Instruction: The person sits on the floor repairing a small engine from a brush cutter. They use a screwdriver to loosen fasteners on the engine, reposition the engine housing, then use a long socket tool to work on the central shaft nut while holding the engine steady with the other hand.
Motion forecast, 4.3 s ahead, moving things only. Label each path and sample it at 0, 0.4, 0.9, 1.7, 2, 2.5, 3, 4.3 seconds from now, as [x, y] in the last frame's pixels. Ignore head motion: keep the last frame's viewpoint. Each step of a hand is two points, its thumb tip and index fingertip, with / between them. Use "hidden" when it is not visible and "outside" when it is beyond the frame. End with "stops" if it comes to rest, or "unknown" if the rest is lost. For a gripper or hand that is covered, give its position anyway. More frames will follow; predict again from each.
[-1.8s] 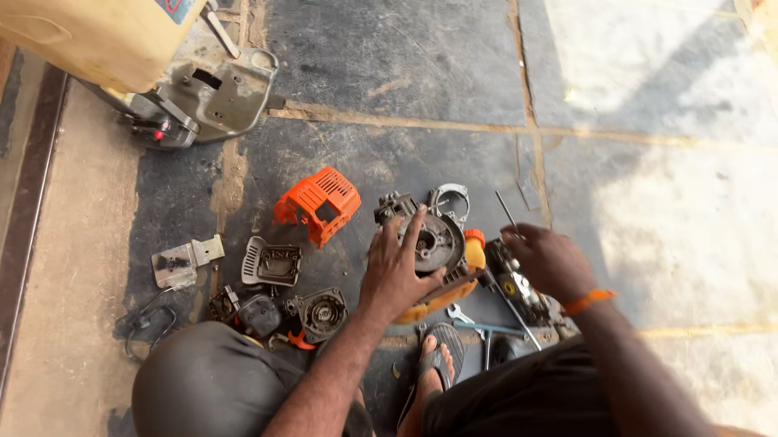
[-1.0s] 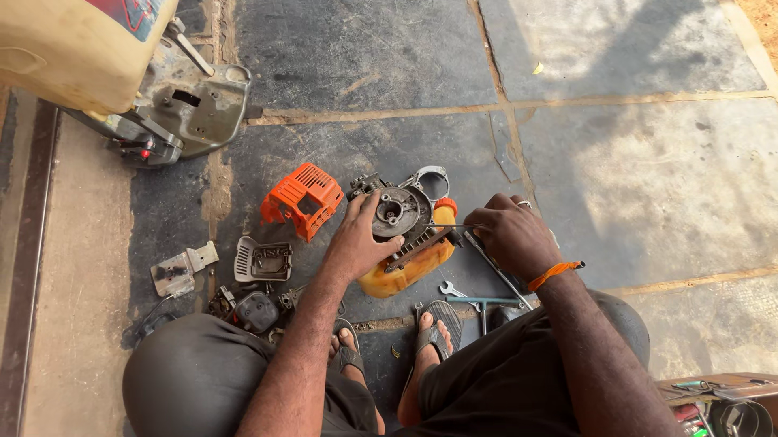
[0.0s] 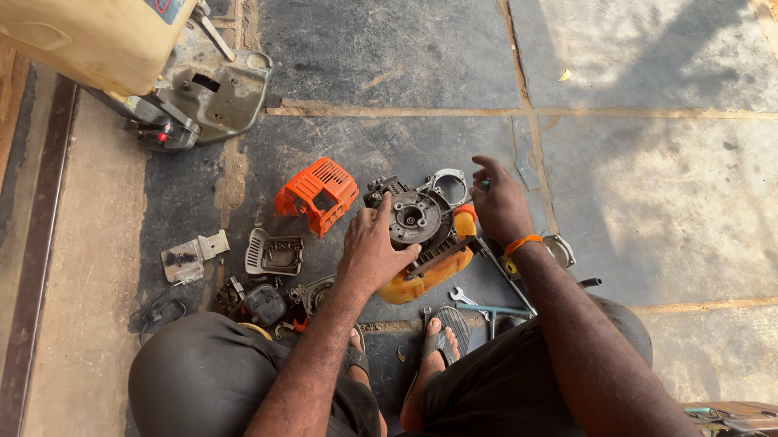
small engine with yellow fuel tank: [416, 233] [417, 232] [422, 232] [417, 229] [417, 232] [409, 239] [415, 243] [387, 241]
teal T-handle screwdriver: [477, 189] [449, 169] [443, 169] [440, 173] [440, 173] [440, 173] [440, 173] [471, 180]
left hand: [419, 253]/[385, 195] [436, 246]/[377, 209] [434, 246]/[382, 196] [436, 243]/[378, 208] [441, 239]/[384, 192] [438, 245]/[383, 196] [413, 256]/[396, 194] [363, 254]/[359, 199]
right hand: [475, 190]/[476, 161] [451, 175]/[454, 146] [452, 166]/[450, 150] [424, 193]/[414, 190] [424, 197]/[426, 194] [437, 204]/[438, 210] [477, 227]/[488, 222] [477, 172]/[476, 180]

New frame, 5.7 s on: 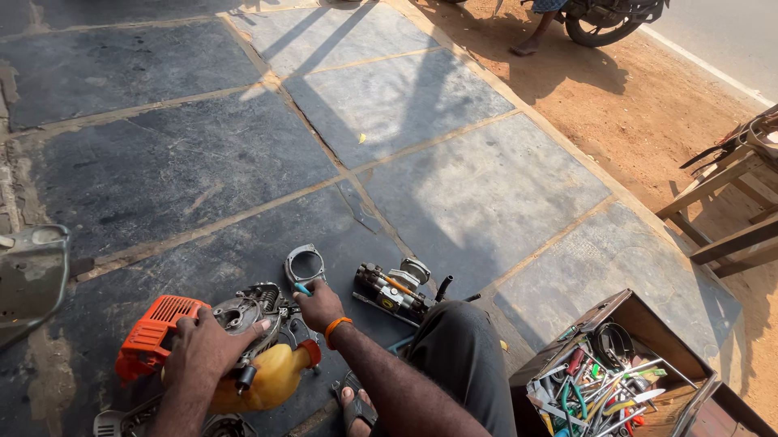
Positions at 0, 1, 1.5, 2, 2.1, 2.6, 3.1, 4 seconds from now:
small engine with yellow fuel tank: [253, 340] [243, 345] [240, 349] stops
teal T-handle screwdriver: [299, 289] [307, 314] [301, 284] [268, 304] [267, 306] [263, 318] [267, 331] [260, 270]
left hand: [263, 327]/[200, 313] [249, 375]/[201, 317] [250, 374]/[195, 321] [250, 379]/[192, 322] [248, 381]/[189, 324] [253, 378]/[190, 328] [259, 365]/[186, 337] [259, 365]/[186, 337]
right hand: [294, 294]/[306, 290] [315, 300]/[317, 311] [318, 260]/[315, 280] [286, 288]/[289, 308] [284, 293]/[287, 310] [283, 305]/[279, 318] [291, 317]/[286, 329] [268, 292]/[280, 286]

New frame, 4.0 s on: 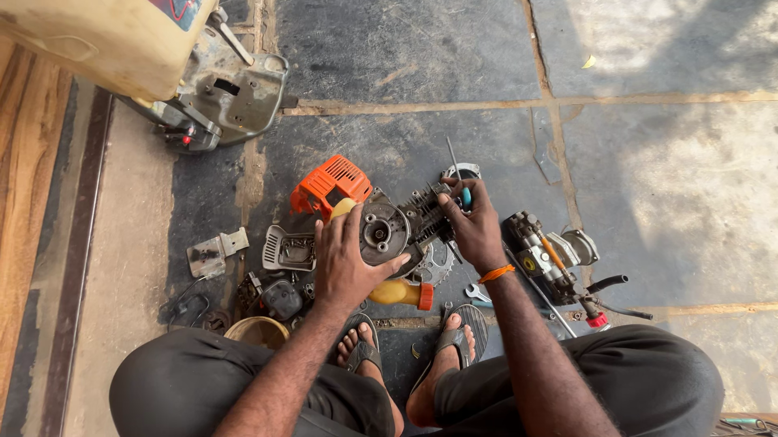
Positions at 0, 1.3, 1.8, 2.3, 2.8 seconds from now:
teal T-handle screwdriver: [459, 177] [486, 211] [455, 220] [455, 226] [443, 231]
left hand: [403, 260]/[355, 203] [364, 277]/[382, 211] [365, 277]/[383, 210] [366, 278]/[388, 211] [363, 276]/[380, 209]
right hand: [441, 198]/[452, 197] [497, 206]/[493, 204] [461, 215]/[452, 214] [461, 219]/[454, 215] [450, 223]/[441, 223]

